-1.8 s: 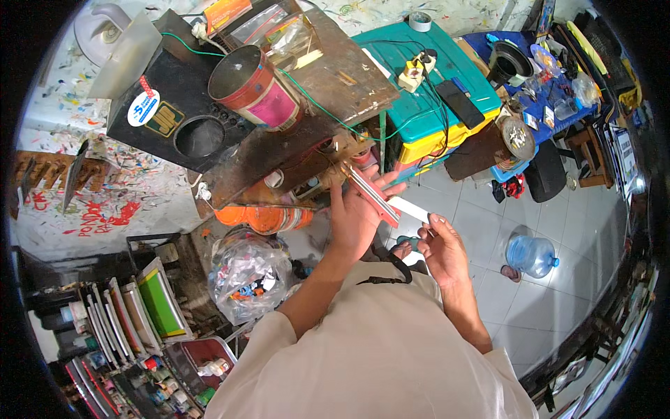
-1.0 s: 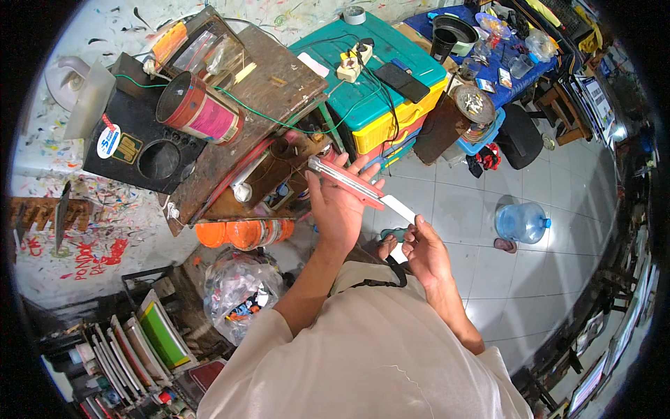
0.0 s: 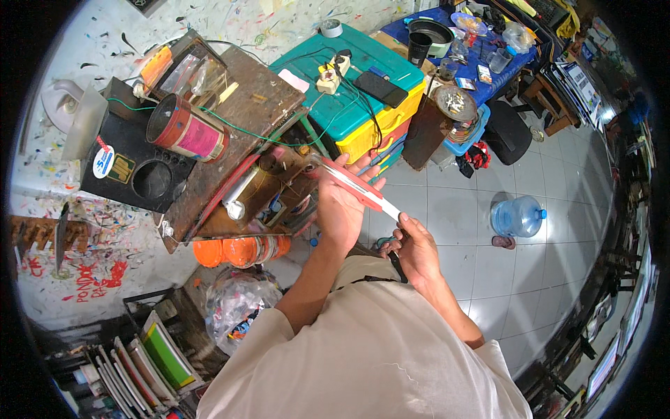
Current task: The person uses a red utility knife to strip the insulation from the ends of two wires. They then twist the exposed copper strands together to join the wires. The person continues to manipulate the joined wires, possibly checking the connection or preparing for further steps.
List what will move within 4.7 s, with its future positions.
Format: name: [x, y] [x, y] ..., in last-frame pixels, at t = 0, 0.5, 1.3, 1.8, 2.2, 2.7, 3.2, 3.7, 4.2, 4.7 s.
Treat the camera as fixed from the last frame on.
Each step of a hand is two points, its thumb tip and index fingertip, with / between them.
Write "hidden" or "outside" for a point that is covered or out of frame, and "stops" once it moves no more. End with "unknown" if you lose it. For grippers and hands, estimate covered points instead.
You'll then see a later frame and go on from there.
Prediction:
red utility knife handle: [349, 182] [337, 188] [283, 217] [245, 233] [234, 232] [211, 206] [222, 191] [230, 191] stops
silver knife blade: [386, 206] [375, 211] [321, 227] [283, 231] [269, 227] [254, 201] [267, 187] [275, 188] stops
small metal knife slider: hidden hidden hidden hidden [238, 129] [278, 178] [286, 186] [294, 192] stops
left hand: [324, 167]/[348, 154] [360, 201]/[333, 160] [307, 223]/[274, 194] [266, 230]/[232, 214] [253, 230]/[221, 217] [233, 203]/[197, 190] [246, 188]/[207, 172] [257, 190]/[216, 171] stops
right hand: [405, 215]/[403, 221] [394, 211]/[390, 223] [335, 223]/[336, 234] [267, 144]/[270, 133] [241, 137]/[257, 136] [286, 172]/[291, 186] [294, 183]/[302, 196] [293, 191]/[297, 202] stops

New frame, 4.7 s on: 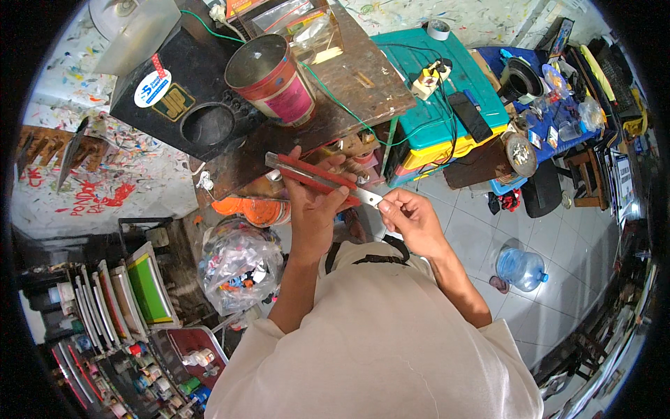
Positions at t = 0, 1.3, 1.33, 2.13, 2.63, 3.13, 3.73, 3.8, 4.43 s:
red utility knife handle: [311, 176] [313, 186] [313, 186] [321, 186] [326, 190] [331, 189] [308, 187] [307, 187] [303, 190]
silver knife blade: [365, 196] [369, 208] [370, 208] [375, 210] [377, 213] [379, 214] [361, 201] [366, 204] [366, 212]
small metal knife slider: [381, 205] [382, 218] [383, 218] [383, 217] [384, 220] [386, 225] [386, 210] [385, 214] [382, 221]
left hand: [346, 189]/[300, 148] [349, 200]/[301, 159] [349, 200]/[301, 159] [355, 202]/[310, 159] [362, 206]/[320, 162] [363, 204]/[324, 165] [338, 193]/[296, 162] [343, 196]/[295, 158] [345, 205]/[290, 156]
right hand: [380, 206]/[380, 213] [381, 221]/[380, 223] [381, 221]/[380, 223] [387, 216]/[386, 225] [388, 217]/[387, 226] [389, 228]/[384, 222] [393, 224]/[388, 220] [392, 227]/[389, 222] [391, 226]/[385, 225]

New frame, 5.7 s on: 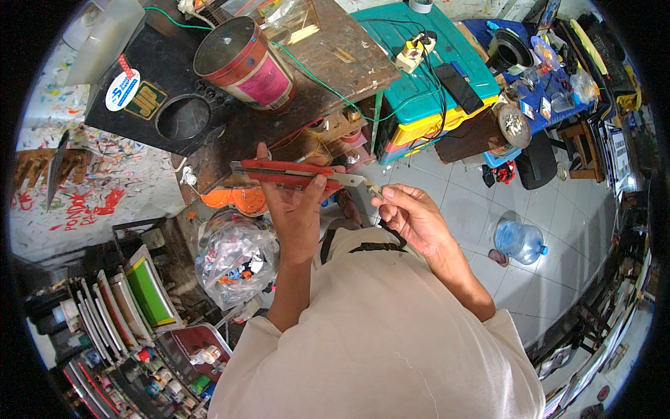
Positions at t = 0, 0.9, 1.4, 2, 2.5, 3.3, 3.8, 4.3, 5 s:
red utility knife handle: [285, 174] [288, 170] [275, 167] [239, 162] [229, 166] [224, 157] stops
silver knife blade: [349, 180] [351, 179] [323, 158] [281, 147] [270, 163] [262, 149] stops
small metal knife slider: [375, 191] [377, 189] [378, 185] [379, 181] [367, 186] [378, 209] [422, 209] [444, 228] [449, 229]
left hand: [322, 178]/[269, 146] [324, 176]/[269, 144] [299, 163]/[274, 149] [236, 161]/[233, 153] [226, 166]/[216, 174] [372, 204]/[384, 190] [417, 207]/[422, 196] [442, 230]/[447, 216] [443, 233]/[449, 219]
right hand: [388, 190]/[382, 194] [392, 190]/[383, 190] [390, 188]/[383, 184] [390, 182]/[383, 180] [379, 187]/[372, 184] [393, 212]/[383, 211] [433, 221]/[438, 215] [458, 236]/[453, 234] [458, 243]/[459, 232]

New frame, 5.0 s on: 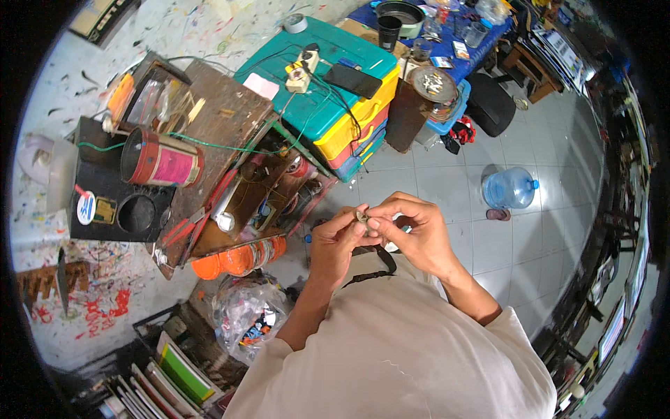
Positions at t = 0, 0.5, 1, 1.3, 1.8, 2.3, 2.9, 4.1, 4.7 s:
small metal knife slider: [362, 216] [357, 218] [344, 218] [323, 212] [286, 208] [248, 213] [236, 216] [244, 213] [247, 211]
left hand: [361, 222]/[367, 206] [353, 223]/[362, 206] [339, 222]/[351, 205] [320, 218]/[331, 200] [282, 211]/[298, 194] [252, 219]/[263, 203] [242, 223]/[248, 205] [249, 218]/[259, 202] [251, 217]/[261, 201]
right hand: [373, 226]/[370, 215] [365, 227]/[363, 217] [350, 224]/[349, 212] [326, 222]/[325, 210] [288, 211]/[286, 200] [249, 219]/[245, 209] [237, 221]/[232, 212] [246, 220]/[237, 211] [247, 214]/[240, 210]

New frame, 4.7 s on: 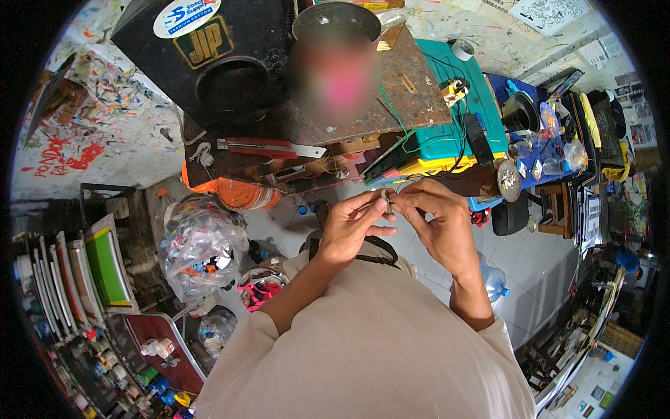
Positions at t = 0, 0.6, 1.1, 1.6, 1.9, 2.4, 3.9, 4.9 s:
small metal knife slider: [387, 197] [390, 196] [383, 206] [375, 185] [382, 191] [382, 187] [376, 194] [377, 194]
left hand: [380, 202]/[392, 193] [385, 202]/[393, 191] [377, 207]/[386, 209] [370, 191]/[374, 179] [378, 198]/[379, 183] [376, 195]/[382, 185] [368, 198]/[377, 193] [372, 200]/[378, 192]
right hand: [401, 207]/[399, 198] [404, 206]/[403, 197] [405, 223]/[393, 205] [385, 192]/[388, 195] [390, 192]/[390, 199] [394, 197]/[395, 189] [387, 201]/[390, 198] [391, 205]/[389, 196]

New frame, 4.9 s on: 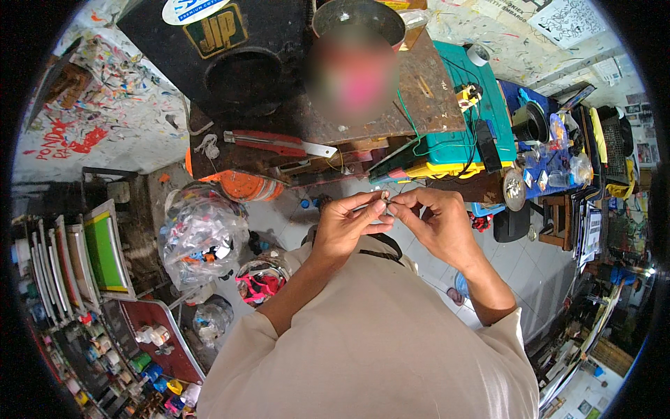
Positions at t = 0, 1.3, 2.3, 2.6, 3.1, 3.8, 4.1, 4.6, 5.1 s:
small metal knife slider: [385, 198] [383, 202] [400, 203] [404, 211] [406, 216] [406, 219] stops
left hand: [380, 204]/[386, 195] [375, 208]/[382, 195] [390, 207]/[397, 203] [396, 210]/[401, 205] [397, 216]/[403, 210] [396, 218]/[401, 213] stops
right hand: [399, 211]/[398, 201] [398, 211]/[397, 208] [418, 218]/[419, 211] [423, 220]/[423, 214] [423, 229]/[424, 222] [421, 232]/[423, 225] stops

